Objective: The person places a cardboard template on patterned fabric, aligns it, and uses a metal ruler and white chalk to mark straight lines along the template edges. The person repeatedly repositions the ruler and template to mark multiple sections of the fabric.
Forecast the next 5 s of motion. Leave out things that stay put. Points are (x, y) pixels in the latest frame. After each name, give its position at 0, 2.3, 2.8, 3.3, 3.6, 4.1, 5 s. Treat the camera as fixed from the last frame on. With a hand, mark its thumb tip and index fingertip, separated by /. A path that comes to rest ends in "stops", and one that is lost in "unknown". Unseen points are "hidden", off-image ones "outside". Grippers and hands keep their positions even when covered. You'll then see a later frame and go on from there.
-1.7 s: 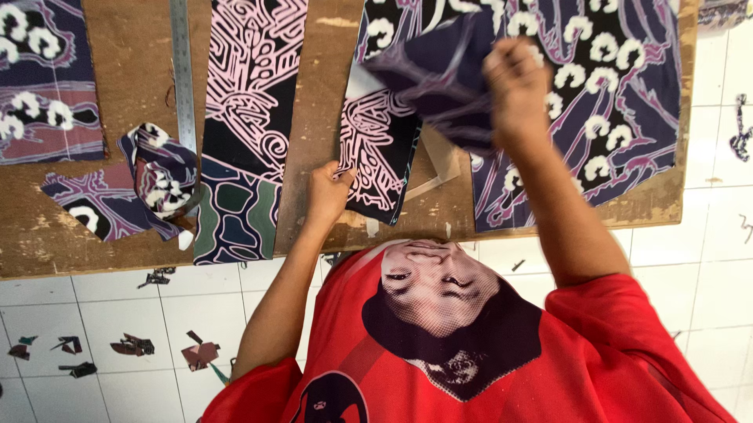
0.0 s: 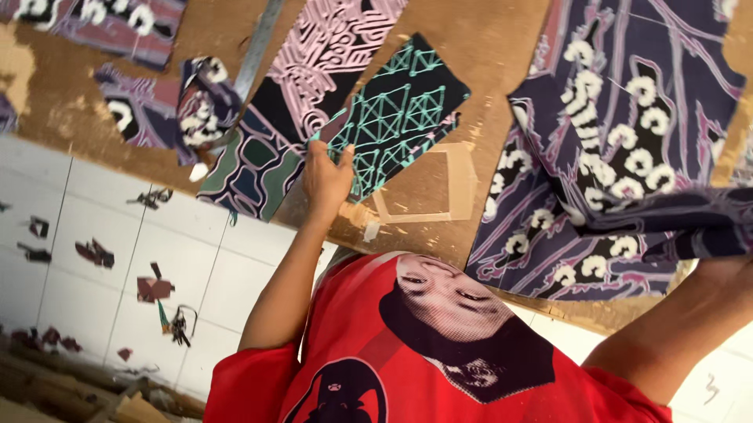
purple floral fabric panel: hidden (440, 118) (440, 118) (440, 118) (440, 118) (447, 156) (433, 182)
black fabric scraps with teal and pink lines: (398, 115) (224, 36) (224, 36) (316, 109) (373, 33) (319, 67) outside
purple and maroon fabric scraps: (177, 108) (282, 60) (336, 60) (347, 80) (351, 88) (317, 73) outside
left hand: (354, 147)/(326, 143) outside (339, 40)/(355, 4) (275, 128)/(268, 109) (275, 131)/(273, 122) (284, 95)/(287, 89) (26, 21)/outside

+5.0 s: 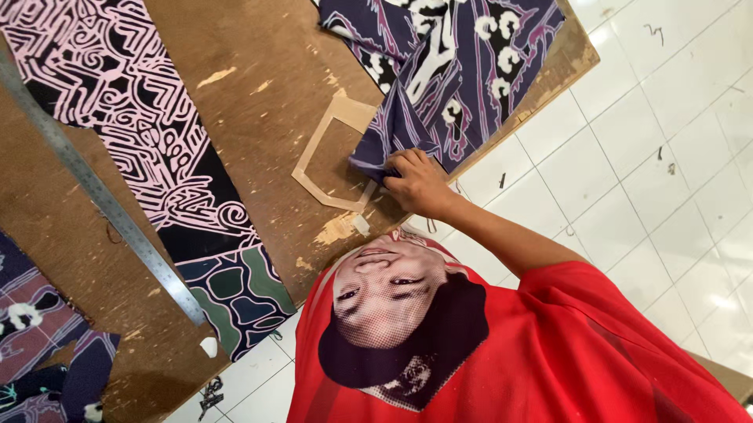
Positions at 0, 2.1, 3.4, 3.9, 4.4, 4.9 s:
cardboard pocket template: (339, 153) (339, 153) (381, 90) (409, 122) (471, 42) (349, 93)
purple floral fabric panel: (418, 82) hidden (293, 74) (298, 90) stops
left hand: (103, 333)/(60, 347) outside (212, 28)/outside (231, 57)/(186, 21) (328, 160)/(292, 124) (346, 161)/(332, 140)
right hand: (391, 190)/(388, 185) (364, 81)/(316, 66) (382, 124)/(385, 95) (389, 102)/(403, 102) (518, 46)/(530, 57) (383, 139)/(385, 129)

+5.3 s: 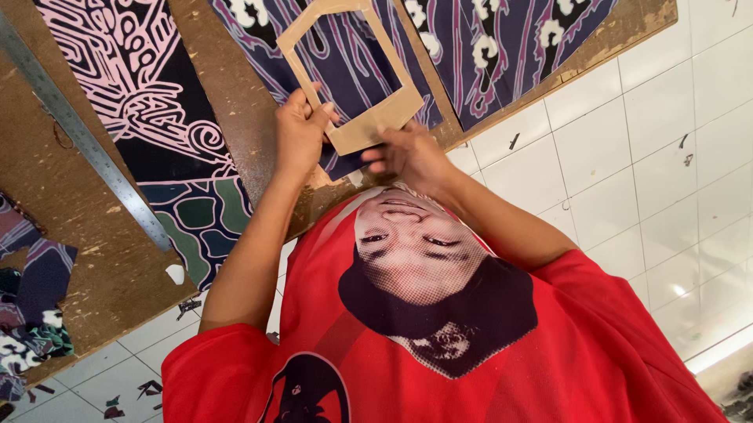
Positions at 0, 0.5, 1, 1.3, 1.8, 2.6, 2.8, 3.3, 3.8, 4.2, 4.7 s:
cardboard pocket template: (351, 73) (360, 85) (338, 72) (341, 66) (335, 65) (334, 69) (329, 69) (329, 71) (359, 57) (366, 56) (356, 53)
left hand: (329, 106)/(321, 86) (305, 99)/(317, 88) (291, 103)/(300, 72) (319, 130)/(300, 98) (314, 128)/(298, 104) (301, 121)/(286, 97) (305, 121)/(288, 95) (302, 122)/(287, 96) (303, 124)/(288, 98) (305, 124)/(291, 98) (339, 124)/(321, 93)
right hand: (382, 130)/(379, 127) (414, 62)/(404, 66) (385, 81)/(388, 60) (384, 81)/(390, 53) (385, 81)/(385, 50) (382, 84)/(384, 55) (379, 87)/(381, 58) (380, 90)/(382, 62) (409, 77)/(414, 53) (415, 75)/(421, 51) (403, 74)/(412, 48)

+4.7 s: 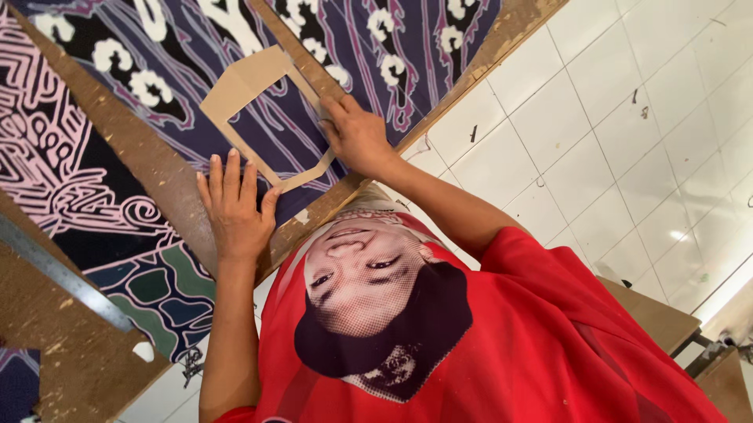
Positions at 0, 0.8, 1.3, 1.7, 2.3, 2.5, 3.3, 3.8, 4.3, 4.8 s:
cardboard pocket template: (273, 120) (271, 122) (268, 127) (261, 132) (255, 133) (261, 131) (260, 132) (254, 143) (249, 135) (249, 135)
left hand: (278, 189)/(252, 166) (280, 189)/(258, 165) (280, 191)/(256, 168) (280, 192)/(253, 172) (281, 192)/(254, 170) (282, 192)/(254, 170) (279, 191)/(254, 172) (279, 195)/(256, 180) (234, 229)/(214, 218) (171, 341)/(151, 343)
right hand: (323, 125)/(323, 100) (339, 152)/(329, 134) (339, 153)/(332, 137) (339, 156)/(330, 132) (330, 144)/(326, 131) (335, 140)/(333, 131) (332, 137)/(331, 128) (332, 139)/(325, 125) (336, 135)/(334, 125) (321, 153)/(317, 146)

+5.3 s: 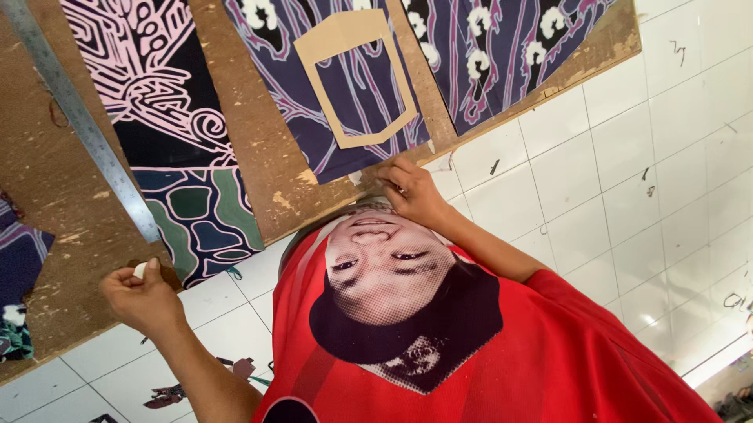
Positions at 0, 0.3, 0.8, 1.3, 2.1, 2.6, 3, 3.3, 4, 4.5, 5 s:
long metal ruler: (77, 115) (77, 115) (77, 115) (77, 115) (62, 54) (206, 40) (336, 40) (361, 51) outside outside (342, 3)
white tailor's chalk: (141, 270) (125, 274) (377, 172) (407, 148) (453, 164) (391, 165) hidden hidden hidden hidden hidden
left hand: (152, 263)/(134, 273) (138, 266)/(125, 271) (370, 176)/(358, 146) (326, 160)/(317, 141) (122, 147)/(101, 151) (251, 134)/(230, 134) (357, 136)/(345, 134) (375, 148)/(367, 150) (304, 26)/(304, 7) (311, 31)/(311, 1) (304, 27)/(303, 6)
right hand: (384, 181)/(378, 171) (409, 155)/(406, 149) (389, 177)/(378, 164) (413, 150)/(416, 148) (454, 168)/(454, 158) (389, 168)/(391, 169) (354, 176)/(367, 133) (377, 177)/(386, 139) (384, 185)/(389, 151) stops

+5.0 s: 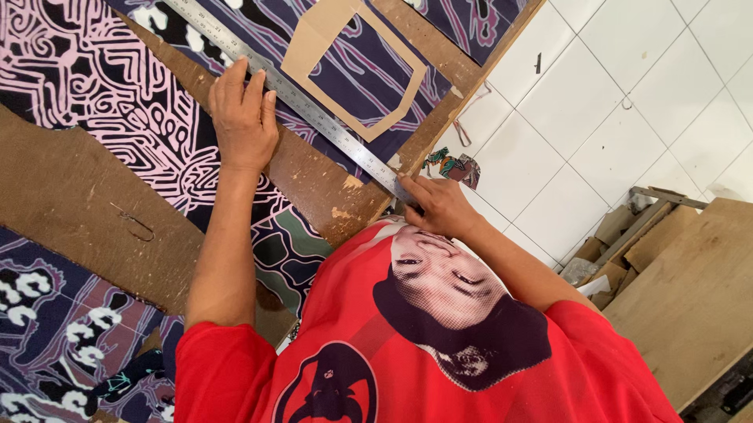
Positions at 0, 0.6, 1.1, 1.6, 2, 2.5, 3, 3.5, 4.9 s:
long metal ruler: (282, 88) (282, 95) (240, 50) (284, 85) (281, 85) (271, 89) (282, 85) (253, 51) (244, 53)
left hand: (272, 93)/(261, 73) (271, 93)/(260, 73) (277, 98)/(266, 75) (279, 96)/(269, 75) (277, 94)/(268, 73) (273, 95)/(263, 74) (275, 95)/(265, 74) (277, 94)/(266, 73) (303, 82)/(286, 65)

